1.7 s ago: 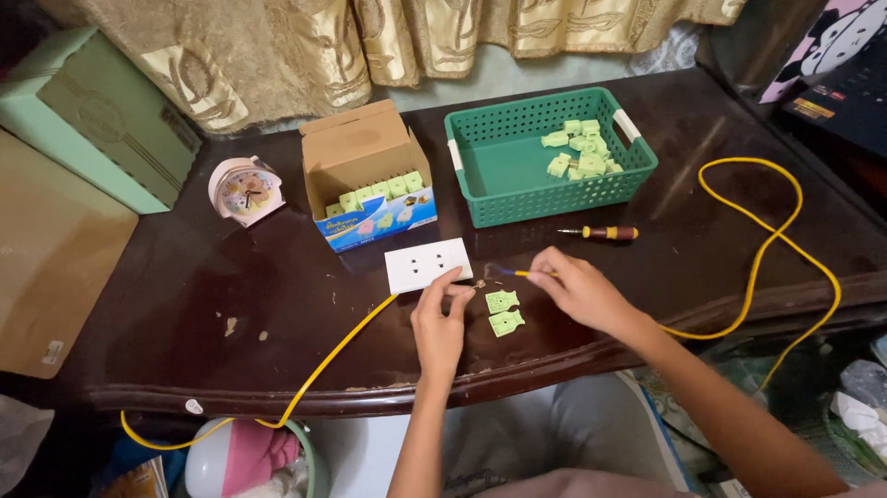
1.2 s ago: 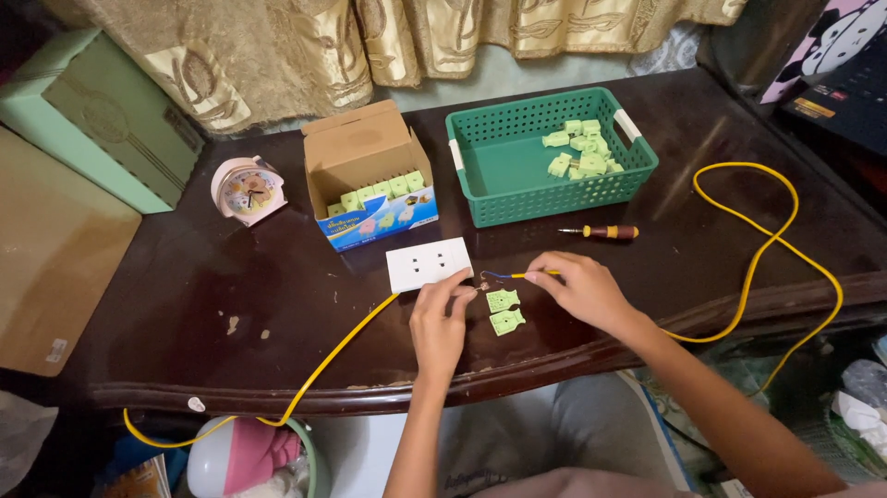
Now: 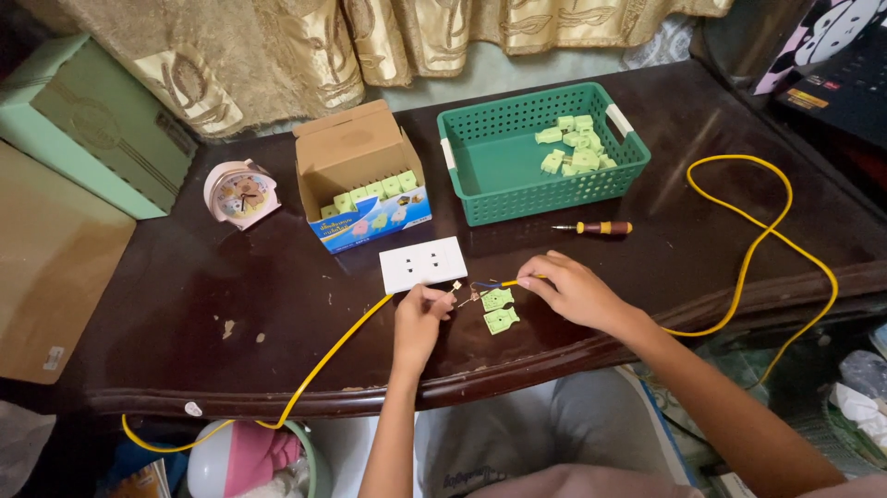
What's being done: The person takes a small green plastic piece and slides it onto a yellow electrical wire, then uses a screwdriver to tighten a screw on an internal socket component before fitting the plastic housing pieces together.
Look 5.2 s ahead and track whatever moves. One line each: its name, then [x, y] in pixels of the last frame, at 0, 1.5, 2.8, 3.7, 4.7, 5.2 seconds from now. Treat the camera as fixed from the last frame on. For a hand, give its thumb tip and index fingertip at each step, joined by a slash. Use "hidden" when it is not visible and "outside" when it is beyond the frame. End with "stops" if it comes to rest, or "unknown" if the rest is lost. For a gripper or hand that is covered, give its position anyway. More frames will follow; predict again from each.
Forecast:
green plug housing half: [498, 299] [498, 299] [498, 299] [498, 299] [499, 299] [517, 268]
green plug housing half: [500, 320] [500, 320] [500, 320] [502, 309] [499, 298] [517, 266]
left hand: [448, 296]/[446, 301] [469, 301]/[481, 299] [487, 314]/[481, 312] [499, 321]/[498, 301] [490, 309]/[492, 291] [479, 297]/[469, 273]
right hand: [523, 282]/[522, 282] [534, 289]/[536, 291] [531, 292]/[535, 295] [533, 294]/[535, 298] [504, 314]/[498, 292] [517, 279]/[520, 269]

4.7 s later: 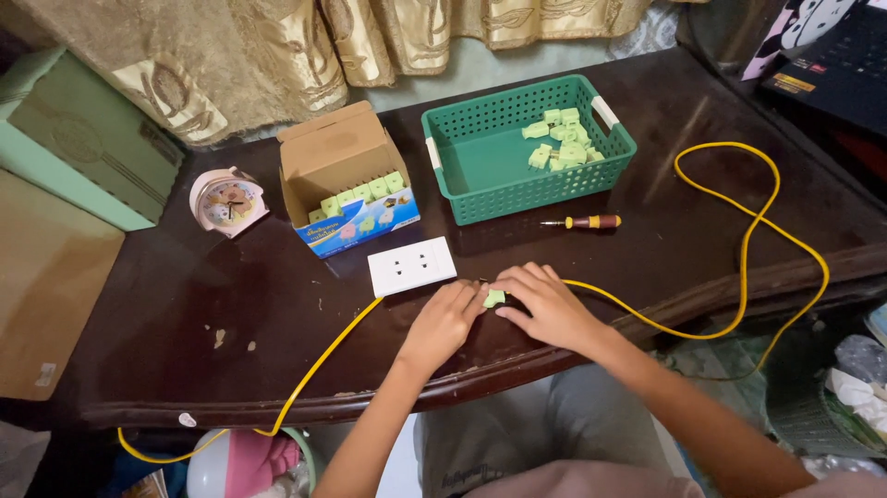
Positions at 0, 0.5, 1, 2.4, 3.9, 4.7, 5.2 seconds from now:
red and yellow screwdriver: [583, 223] [583, 223] [583, 223] [583, 223] [583, 223] [579, 227] [503, 280]
green plug housing half: [493, 299] [511, 267] [508, 267] [464, 260] [465, 272] stops
green plug housing half: [493, 297] [511, 264] [508, 265] [463, 258] [466, 271] stops
left hand: [485, 308]/[487, 290] [474, 297]/[463, 273] [492, 297]/[483, 302] [473, 272]/[462, 259] [463, 281]/[466, 270] stops
right hand: [499, 313]/[493, 292] [512, 277]/[515, 267] [508, 277]/[514, 269] [483, 289]/[469, 261] [473, 270]/[469, 253] [576, 235]/[581, 223] [498, 292]/[506, 276]

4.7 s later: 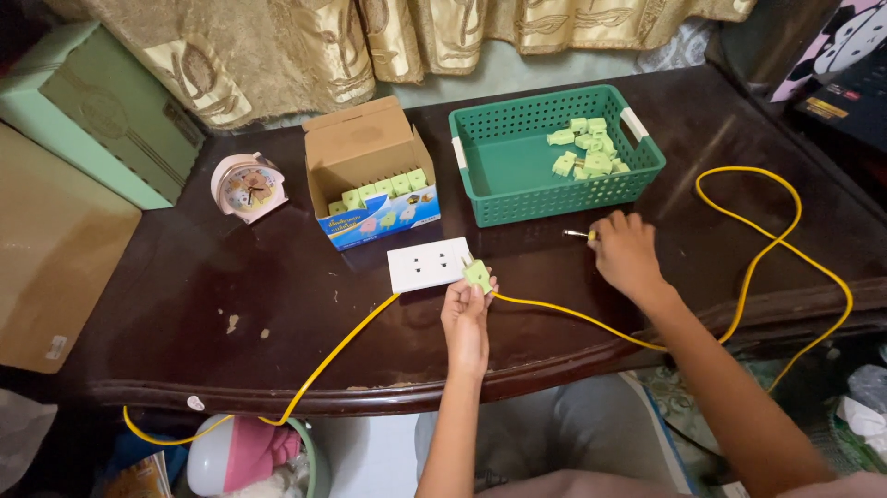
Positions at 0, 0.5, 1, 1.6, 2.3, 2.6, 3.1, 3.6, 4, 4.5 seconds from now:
red and yellow screwdriver: [596, 237] [522, 285] [517, 281] [513, 276] [511, 280] [519, 281] [518, 282] [512, 279] [523, 285] [535, 299]
right hand: [591, 245]/[597, 233] [512, 297]/[521, 280] [499, 286]/[512, 273] [502, 273]/[520, 275] [500, 276]/[508, 264] [510, 300]/[520, 275] [507, 300]/[512, 269] [505, 277]/[518, 281] [506, 297]/[524, 280] [515, 277]/[521, 306]

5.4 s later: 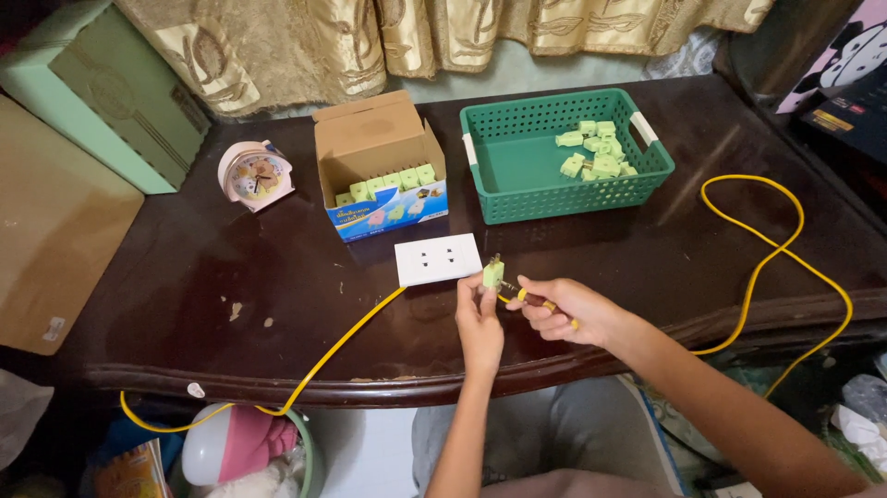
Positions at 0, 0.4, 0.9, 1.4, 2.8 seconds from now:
red and yellow screwdriver: [538, 302] [524, 294] [534, 305] [533, 278] [575, 256]
green plug housing half: [492, 275] [488, 275] [491, 275] [475, 274] [477, 242]
green plug housing half: [495, 275] [491, 275] [494, 275] [475, 273] [477, 242]
left hand: [488, 287]/[490, 278] [487, 288]/[488, 278] [486, 288]/[488, 275] [477, 282]/[470, 266] [480, 270]/[411, 230]
right hand: [518, 279]/[519, 306] [516, 295]/[535, 297] [520, 284]/[518, 310] [527, 267]/[526, 286] [481, 244]/[488, 229]

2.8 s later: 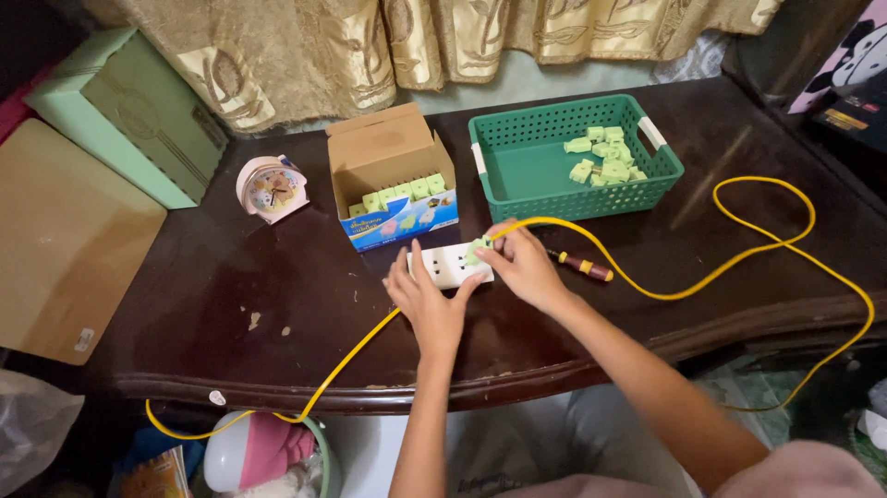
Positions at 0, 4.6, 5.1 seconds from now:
green plug housing half: [478, 250] [462, 266] [462, 266]
green plug housing half: [478, 250] [462, 266] [462, 266]
left hand: [481, 278]/[412, 239] outside unknown

